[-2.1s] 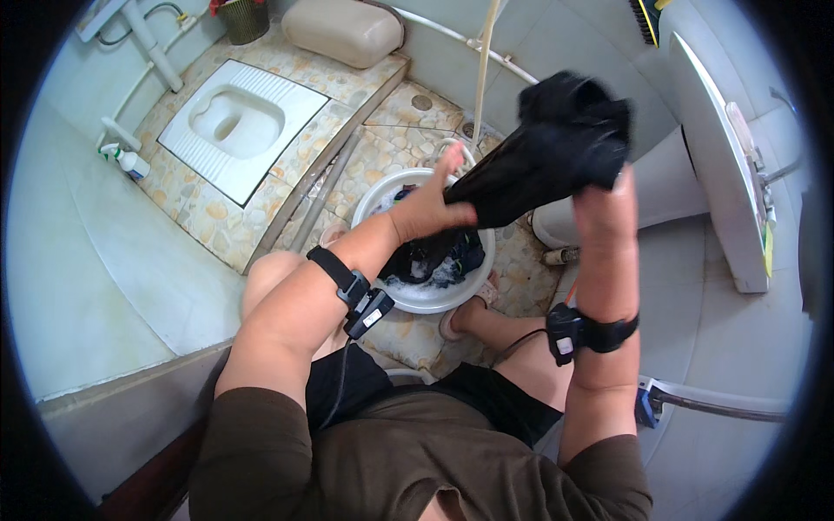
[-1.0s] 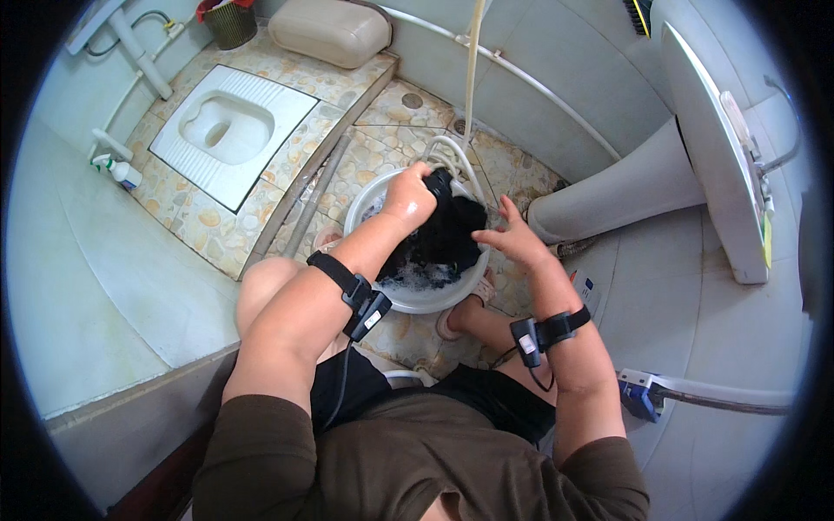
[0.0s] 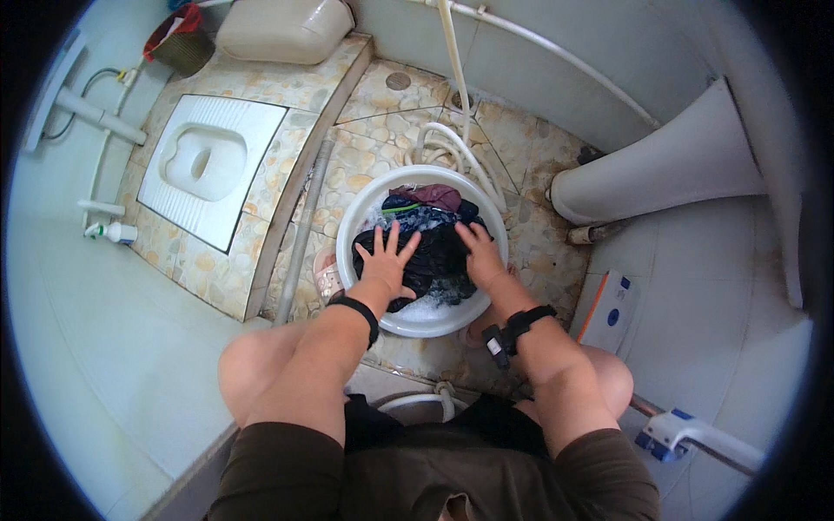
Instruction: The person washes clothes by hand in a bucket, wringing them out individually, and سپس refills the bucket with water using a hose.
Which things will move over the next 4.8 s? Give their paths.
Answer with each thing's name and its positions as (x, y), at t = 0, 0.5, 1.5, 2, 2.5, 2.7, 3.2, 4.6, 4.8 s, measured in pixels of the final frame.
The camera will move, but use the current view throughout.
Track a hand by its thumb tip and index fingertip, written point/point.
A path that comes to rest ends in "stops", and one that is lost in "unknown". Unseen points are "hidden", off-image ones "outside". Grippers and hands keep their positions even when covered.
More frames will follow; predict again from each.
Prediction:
black garment: (430, 260) (417, 293) (423, 201) (391, 237) (443, 222) (435, 232) (460, 253) (460, 289) (472, 299)
left hand: (411, 295)/(419, 234) (392, 284)/(400, 267) (429, 234)/(411, 200) (362, 188)/(377, 180) (402, 208)/(420, 205) (386, 197)/(412, 183) (418, 224)/(432, 200) (433, 240)/(435, 216) (459, 253)/(457, 225)
right hand: (472, 256)/(457, 226) (445, 281)/(438, 274) (499, 191)/(457, 120) (413, 279)/(452, 199) (467, 195)/(474, 167) (448, 223)/(462, 182) (495, 202)/(480, 186) (477, 216)/(436, 216) (474, 228)/(447, 235)

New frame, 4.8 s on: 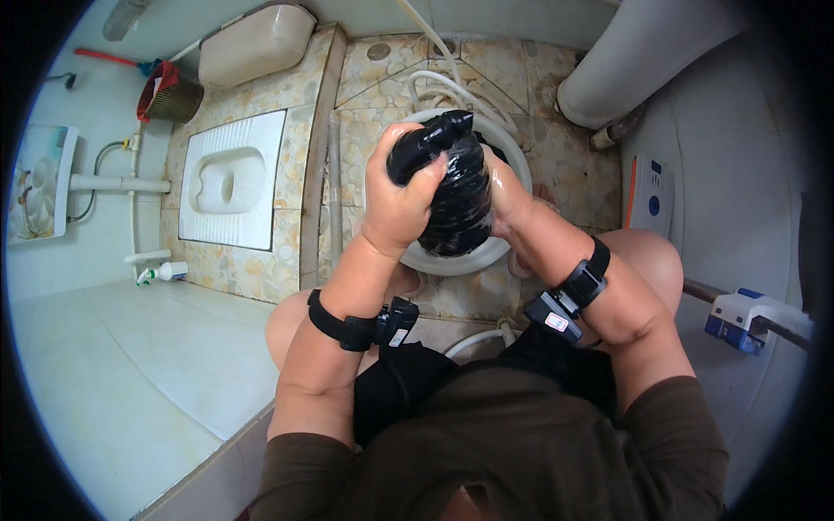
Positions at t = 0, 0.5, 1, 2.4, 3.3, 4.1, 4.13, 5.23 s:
black garment: (451, 186) (426, 181) (279, 223) (281, 248) stops
navy garment with green trim: (440, 233) (440, 233) (440, 233) (345, 191) (333, 198) (283, 184) (300, 174) (445, 180)
left hand: (440, 158)/(431, 135) (376, 172)/(395, 170) (247, 218)/(265, 223) (381, 159)/(378, 153) (355, 141)/(370, 132) (453, 174)/(399, 116) (452, 179)/(414, 125) (452, 217)/(441, 187)
right hand: (463, 140)/(438, 153) (491, 150)/(493, 150) (511, 171)/(505, 171) (464, 107)/(466, 112) (494, 170)/(480, 145) (508, 90)/(408, 24) (496, 86)/(415, 26) (478, 179)/(468, 173)

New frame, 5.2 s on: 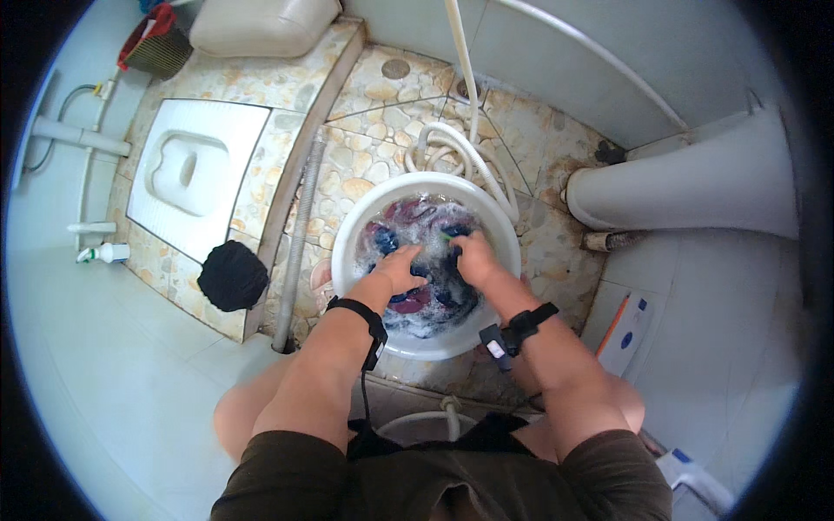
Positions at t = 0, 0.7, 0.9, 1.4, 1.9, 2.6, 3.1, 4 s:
navy garment with green trim: (437, 267) (460, 185) (478, 214) (419, 239) (438, 254) (420, 254) (433, 242) (405, 258)
left hand: (422, 282)/(418, 245) (417, 214)/(369, 173) (362, 174)/(385, 166) (377, 232)/(407, 224) (395, 241)/(426, 223) (381, 240)/(407, 224) (369, 232)/(396, 216) (308, 250)/(365, 195)
right hand: (462, 254)/(453, 243) (727, 319)/(771, 249) (609, 239)/(608, 196) (458, 235)/(464, 199) (471, 240)/(464, 221) (448, 253)/(434, 239) (469, 258)/(445, 242) (461, 233)/(438, 227)

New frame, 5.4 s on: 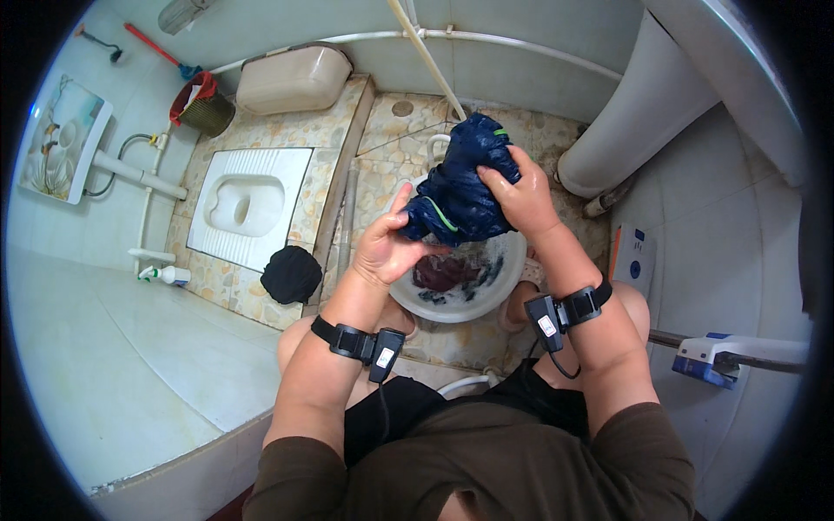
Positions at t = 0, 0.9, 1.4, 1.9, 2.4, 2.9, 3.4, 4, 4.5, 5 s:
navy garment with green trim: (463, 185) (428, 212) (454, 227) (390, 217) (292, 266) (300, 266) (281, 280) stops
maroon garment: (443, 272) (443, 272) (443, 272) (443, 272) (443, 272) (443, 272) (443, 272) (443, 272) (433, 256) (229, 249)
left hand: (399, 206)/(415, 184) (409, 197)/(415, 187) (455, 222)/(450, 198) (354, 204)/(359, 207) (284, 261)/(250, 249) (285, 271)/(280, 265) (264, 313)/(264, 302) (356, 173)/(335, 166) (386, 217)/(383, 212) (397, 212)/(394, 202)
right hand: (481, 173)/(492, 156) (451, 191)/(456, 166) (464, 194)/(439, 205) (486, 196)/(488, 197) (493, 227)/(490, 226) (495, 236)/(491, 238) (497, 238)/(491, 240) (483, 238)/(484, 230) (464, 269)/(466, 265) (450, 182)/(437, 175)

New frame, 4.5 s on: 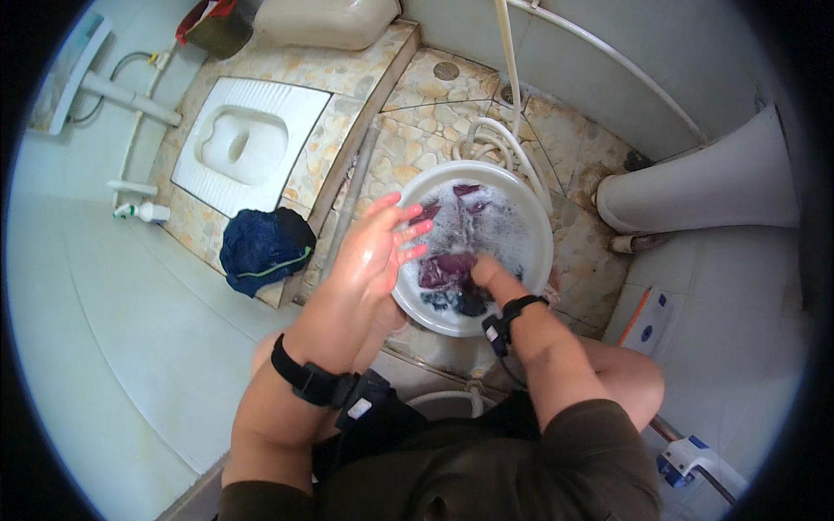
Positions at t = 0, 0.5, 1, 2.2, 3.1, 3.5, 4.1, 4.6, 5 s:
maroon garment: (450, 264) (457, 255) (472, 222) (498, 264) (464, 236) (494, 264) (469, 247) (358, 178) (356, 184)
gray and teal small garments: (463, 300) (463, 300) (463, 300) (463, 300) (463, 300) (463, 300) (463, 300) (463, 300) (455, 244)
left hand: (406, 208)/(400, 197) (420, 203)/(417, 187) (413, 192)/(410, 177) (449, 185)/(450, 157) (426, 185)/(464, 171) (460, 225)/(467, 191) (439, 196)/(462, 173) (322, 159)/(347, 137) unknown
right hand: (466, 266)/(468, 261) (513, 199)/(497, 183) (482, 236)/(484, 209) (630, 252)/(607, 166) (495, 224)/(502, 167) (545, 183)/(504, 169) (523, 178)/(484, 170) (467, 241)/(490, 244) (477, 245)/(480, 224)

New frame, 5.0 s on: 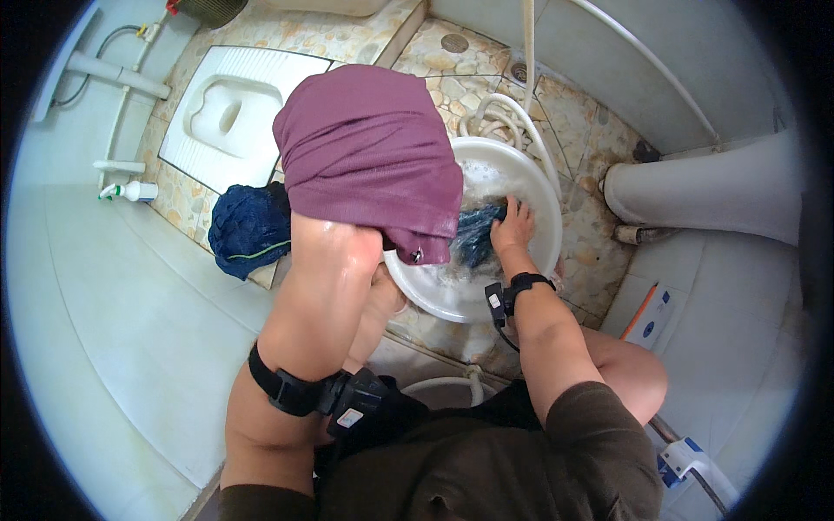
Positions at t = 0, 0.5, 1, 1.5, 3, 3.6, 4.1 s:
maroon garment: (390, 167) (388, 170) (431, 193) (451, 250) (367, 195) (376, 216) (384, 231)
gray and teal small garments: (477, 232) (481, 257) outside (263, 332) (217, 196) (229, 209) (260, 210)
white plastic basin: (469, 229) (469, 229) (469, 229) (469, 229) (508, 239) (574, 228) (580, 209)
right hand: (491, 227)/(495, 205) (519, 217)/(514, 198) (712, 143)/(686, 66) (539, 173)/(540, 113) (551, 211)/(556, 202) (583, 202)/(585, 196) (631, 184)/(634, 177)

